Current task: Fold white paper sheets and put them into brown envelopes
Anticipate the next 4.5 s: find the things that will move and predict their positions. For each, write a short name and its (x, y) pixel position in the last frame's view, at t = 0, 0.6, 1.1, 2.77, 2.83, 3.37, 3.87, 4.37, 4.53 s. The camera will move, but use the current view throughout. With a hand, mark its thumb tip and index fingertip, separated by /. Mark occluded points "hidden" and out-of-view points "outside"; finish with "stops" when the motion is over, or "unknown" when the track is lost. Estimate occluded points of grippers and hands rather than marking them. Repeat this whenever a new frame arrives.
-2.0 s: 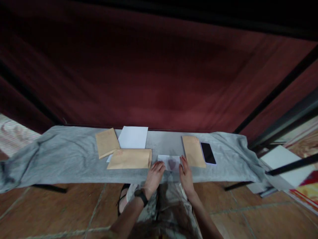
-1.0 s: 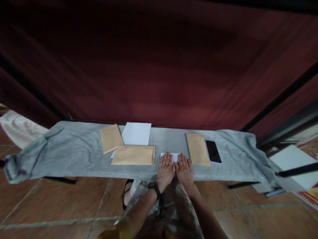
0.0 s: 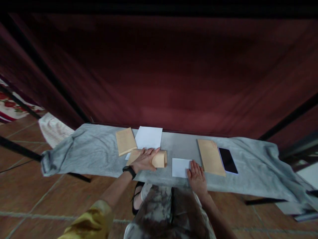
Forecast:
brown envelope: (148, 159) (152, 163) (151, 167) (158, 168) (158, 168) (161, 167) (169, 158) (173, 156) (179, 152)
left hand: (155, 170)/(159, 150) (157, 175)/(162, 155) (154, 175)/(157, 155) (162, 179)/(164, 158) (162, 178)/(164, 158) (163, 177)/(166, 158) (166, 169)/(160, 154) (178, 173)/(175, 167) (176, 167)/(173, 159)
right hand: (189, 171)/(191, 163) (166, 168)/(164, 172) (191, 167)/(196, 165) unknown

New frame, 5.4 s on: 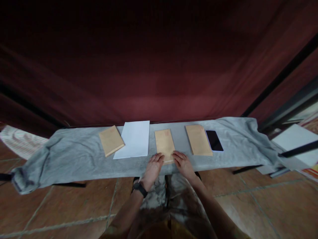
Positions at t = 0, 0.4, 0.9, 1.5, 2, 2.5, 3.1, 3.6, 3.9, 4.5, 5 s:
left hand: (162, 163)/(165, 157) (170, 146)/(170, 139) (171, 145)/(172, 138) (173, 161)/(175, 152) (169, 166)/(173, 160) (169, 165)/(173, 161) (167, 162)/(171, 159) (167, 165)/(171, 158) (170, 166)/(171, 156) (173, 143)/(172, 135) (167, 161)/(166, 152)
right hand: (175, 160)/(171, 156) (176, 160)/(171, 156) (176, 161)/(171, 157) (177, 160)/(173, 158) (167, 146)/(166, 139) (168, 146)/(166, 139) (176, 161)/(172, 154) (171, 170)/(168, 160) stops

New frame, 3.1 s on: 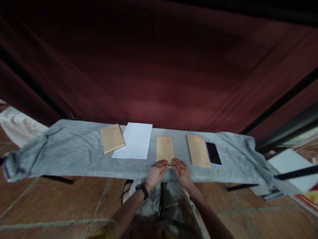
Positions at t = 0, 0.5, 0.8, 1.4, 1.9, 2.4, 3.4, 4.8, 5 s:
left hand: (166, 168)/(170, 166) (166, 171)/(170, 165) (169, 173)/(170, 163) (173, 150)/(174, 142) (166, 167)/(165, 158) (161, 165)/(157, 153) (160, 167)/(162, 159) (174, 164)/(176, 157) (173, 174)/(175, 164)
right hand: (176, 168)/(172, 161) (169, 177)/(168, 166) (171, 177)/(168, 167) (170, 175)/(168, 166) (170, 176)/(169, 167) (167, 174)/(168, 165) (175, 174)/(172, 167) (174, 177)/(172, 168) (175, 178)/(173, 168)

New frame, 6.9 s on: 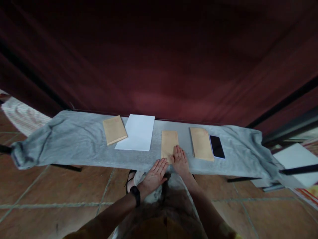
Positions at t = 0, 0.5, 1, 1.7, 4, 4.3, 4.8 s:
brown envelope: (170, 147) (170, 146) (169, 148) (170, 146) (202, 143) stops
left hand: (166, 177)/(168, 165) (176, 156)/(176, 146) (177, 145)/(177, 138) (172, 160)/(176, 153) (159, 169)/(167, 165) (161, 169)/(167, 165) (163, 160)/(166, 160)
right hand: (172, 157)/(175, 148) (175, 163)/(177, 153) (175, 162)/(177, 152) (174, 163)/(177, 153) (206, 154)/(206, 159) (205, 155)/(200, 161) (186, 139)/(188, 139)

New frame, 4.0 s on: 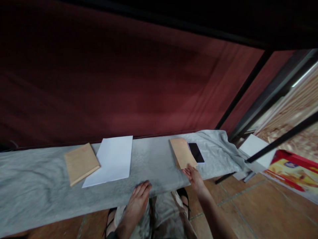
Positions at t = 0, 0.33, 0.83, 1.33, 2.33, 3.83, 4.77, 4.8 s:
white paper sheet: (112, 160) (112, 160) (112, 160) (112, 160) (116, 162) (149, 169) (124, 155) (123, 154)
white paper sheet: hidden hidden hidden hidden hidden (112, 161) (63, 186) (58, 188)
left hand: (143, 196)/(152, 188) (145, 195)/(152, 188) (146, 184)/(150, 183) (146, 184)/(150, 183) (125, 186)/(130, 178) (119, 184)/(126, 177) (20, 212)/(21, 215) (8, 218)/(8, 222)
right hand: (187, 164)/(189, 169) (187, 165)/(183, 173) (166, 153)/(168, 153) (164, 162)/(164, 160) (161, 181)/(157, 173) (165, 169)/(164, 162) (138, 147)/(139, 139) (136, 145)/(137, 138)

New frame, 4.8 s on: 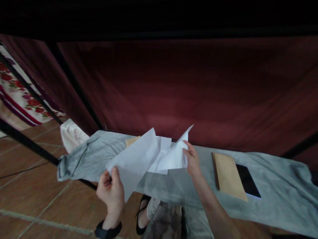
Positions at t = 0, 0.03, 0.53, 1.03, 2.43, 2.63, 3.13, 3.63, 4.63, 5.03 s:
white paper sheet: (174, 154) (173, 152) (160, 156) (154, 157) stops
white paper sheet: (133, 163) (131, 163) (127, 152) (173, 174) (196, 188) (192, 186) (190, 182) (190, 173) (188, 172) (188, 172)
left hand: (116, 170)/(115, 172) (112, 171)/(110, 173) (115, 180)/(114, 178) (181, 202)/(189, 196) (172, 163)/(176, 159) (166, 168)/(173, 162) (173, 192)/(178, 186) (173, 176)/(171, 169) (184, 177)/(185, 167) (186, 171)/(185, 161)
right hand: (184, 150)/(184, 143) (183, 148)/(183, 141) (172, 161)/(171, 156) (189, 180)/(190, 167) (211, 198)/(209, 198) (208, 194)/(205, 193) (207, 203)/(203, 194) (206, 185)/(207, 179) (187, 170)/(186, 164) (195, 172)/(196, 164)

